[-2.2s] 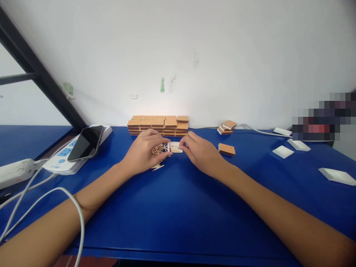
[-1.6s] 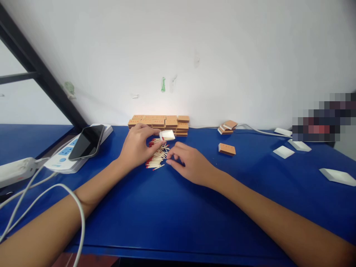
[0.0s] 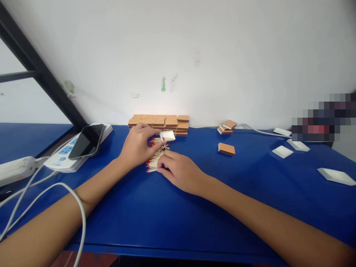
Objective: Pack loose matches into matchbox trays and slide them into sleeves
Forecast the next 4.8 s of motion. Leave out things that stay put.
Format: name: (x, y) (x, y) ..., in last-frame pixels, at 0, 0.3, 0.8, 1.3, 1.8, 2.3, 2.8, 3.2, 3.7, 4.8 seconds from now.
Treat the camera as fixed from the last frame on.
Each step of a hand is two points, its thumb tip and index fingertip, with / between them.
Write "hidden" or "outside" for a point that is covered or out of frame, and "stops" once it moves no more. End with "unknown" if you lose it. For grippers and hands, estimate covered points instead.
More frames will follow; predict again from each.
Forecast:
white matchbox tray: (168, 136) (168, 136) (170, 140) (172, 139) (168, 136) (169, 136) (171, 141) (176, 145) (169, 136) (170, 138)
few red-tipped matches: (152, 170) (152, 170) (172, 146) (174, 143) hidden hidden hidden hidden hidden hidden
few red-tipped matches: hidden hidden hidden hidden (153, 167) (153, 173) (170, 149) (176, 143) hidden hidden
left hand: (164, 141)/(163, 134) (165, 142)/(163, 135) (167, 145)/(166, 137) (170, 146)/(169, 138) (165, 141)/(163, 134) (165, 142)/(164, 135) (169, 147)/(167, 138) (172, 151)/(171, 141) (166, 142)/(164, 135) (167, 143)/(165, 136)
right hand: (159, 168)/(160, 170) (159, 168)/(160, 171) (178, 146)/(179, 149) (178, 143)/(179, 146) (159, 169)/(158, 169) (158, 170)/(160, 173) (177, 147)/(178, 150) (182, 142)/(182, 144) (169, 163)/(172, 164) (155, 170)/(156, 169)

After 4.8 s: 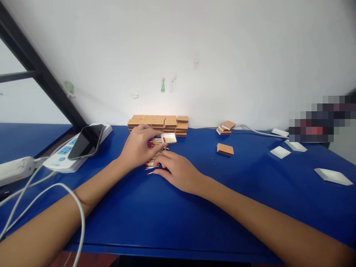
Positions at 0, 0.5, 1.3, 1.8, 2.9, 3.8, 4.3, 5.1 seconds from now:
white matchbox tray: (169, 138) (169, 138) (169, 140) (169, 139) (169, 138) (169, 138) (169, 138) (173, 144)
few red-tipped matches: (152, 173) (153, 172) (165, 162) (157, 174) (155, 172) (154, 171) (156, 171) (173, 145)
left hand: (167, 143)/(164, 136) (167, 143)/(165, 137) (167, 145)/(164, 137) (167, 145)/(165, 136) (167, 143)/(165, 137) (167, 144)/(165, 137) (167, 144)/(165, 137) (171, 151)/(170, 141)
right hand: (155, 170)/(155, 169) (158, 168)/(160, 171) (169, 160)/(172, 163) (163, 174)/(165, 174) (163, 166)/(165, 166) (160, 169)/(161, 171) (161, 165)/(164, 168) (180, 144)/(179, 146)

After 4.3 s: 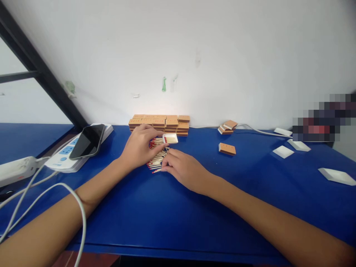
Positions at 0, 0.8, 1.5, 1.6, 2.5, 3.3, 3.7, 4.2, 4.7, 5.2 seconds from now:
white matchbox tray: (170, 138) (175, 143) (172, 138) (172, 138) (175, 143) (170, 137) (169, 136) (170, 137) (170, 137) (175, 144)
few red-tipped matches: (157, 171) (175, 144) hidden hidden hidden hidden hidden hidden hidden hidden
few red-tipped matches: hidden (156, 167) (156, 167) (155, 167) (175, 142) hidden hidden hidden hidden hidden
few red-tipped matches: hidden hidden hidden hidden hidden (154, 169) (154, 169) (154, 171) (154, 174) (176, 140)
left hand: (168, 144)/(166, 136) (173, 151)/(172, 141) (168, 144)/(167, 136) (169, 144)/(167, 136) (172, 149)/(171, 140) (166, 142)/(165, 136) (167, 142)/(165, 136) (167, 142)/(165, 136) (167, 143)/(165, 136) (171, 149)/(170, 140)
right hand: (163, 165)/(165, 168) (181, 143)/(180, 146) (162, 169)/(159, 168) (162, 169)/(160, 168) (182, 141)/(181, 144) (162, 168)/(163, 170) (163, 169)/(163, 170) (161, 171)/(161, 173) (161, 171)/(163, 173) (185, 138)/(185, 141)

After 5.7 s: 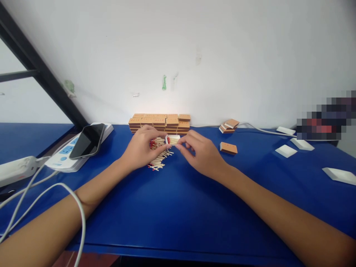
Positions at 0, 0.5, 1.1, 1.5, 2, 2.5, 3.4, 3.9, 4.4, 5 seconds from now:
few red-tipped matches: hidden hidden (151, 173) (151, 171) (167, 158) (177, 141) hidden hidden hidden hidden
few red-tipped matches: hidden hidden hidden hidden hidden hidden (153, 168) (154, 171) (153, 174) (154, 176)
right hand: (179, 146)/(179, 149) (165, 166)/(166, 168) (159, 172)/(161, 172) (159, 169)/(160, 172) (174, 157)/(174, 160) (186, 141)/(186, 143) (163, 166)/(165, 167) (161, 168)/(163, 171) (158, 172)/(158, 171) (159, 170)/(161, 174)

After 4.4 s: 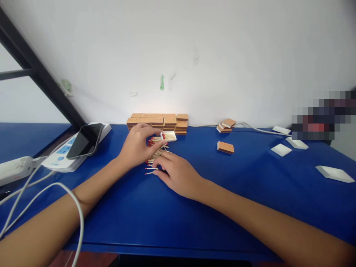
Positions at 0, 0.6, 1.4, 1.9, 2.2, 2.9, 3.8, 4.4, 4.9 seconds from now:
white matchbox tray: (169, 136) (168, 136) (168, 136) (168, 137) (175, 143) (169, 137) (174, 142) (168, 135) (168, 135)
few red-tipped matches: (150, 173) (151, 176) (151, 178) (158, 165) (174, 143) hidden hidden hidden hidden
red-tipped match: hidden hidden hidden (154, 169) (154, 169) (153, 168) (173, 140) hidden hidden
left hand: (166, 141)/(164, 135) (166, 142)/(163, 135) (166, 142)/(164, 135) (166, 143)/(164, 136) (171, 149)/(170, 140) (166, 142)/(164, 135) (171, 148)/(169, 138) (165, 140)/(163, 135) (165, 141)/(162, 135)
right hand: (155, 171)/(155, 170) (157, 170)/(159, 173) (153, 175)/(158, 176) (164, 159)/(166, 163) (180, 141)/(181, 145) (157, 170)/(160, 167) (180, 140)/(180, 142) (158, 165)/(159, 167) (157, 165)/(159, 168)

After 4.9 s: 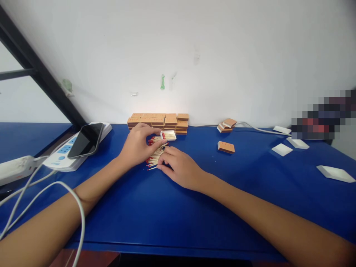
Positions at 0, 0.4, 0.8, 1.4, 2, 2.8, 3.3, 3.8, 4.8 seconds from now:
white matchbox tray: (169, 135) (168, 135) (168, 136) (168, 135) (169, 136) (174, 143) (173, 143) (170, 138) (170, 138)
few red-tipped matches: hidden (154, 166) (157, 170) (155, 171) (169, 147) (173, 141) (173, 142) hidden hidden
left hand: (166, 140)/(163, 135) (166, 140)/(164, 135) (166, 141)/(164, 135) (165, 141)/(164, 135) (166, 142)/(164, 135) (172, 148)/(170, 139) (172, 149)/(171, 140) (168, 143)/(166, 136) (169, 143)/(166, 136)
right hand: (158, 164)/(160, 168) (160, 162)/(161, 165) (160, 163)/(162, 166) (161, 166)/(161, 170) (175, 146)/(175, 150) (179, 142)/(178, 144) (177, 143)/(178, 146) (157, 169)/(158, 169) (157, 166)/(156, 166)

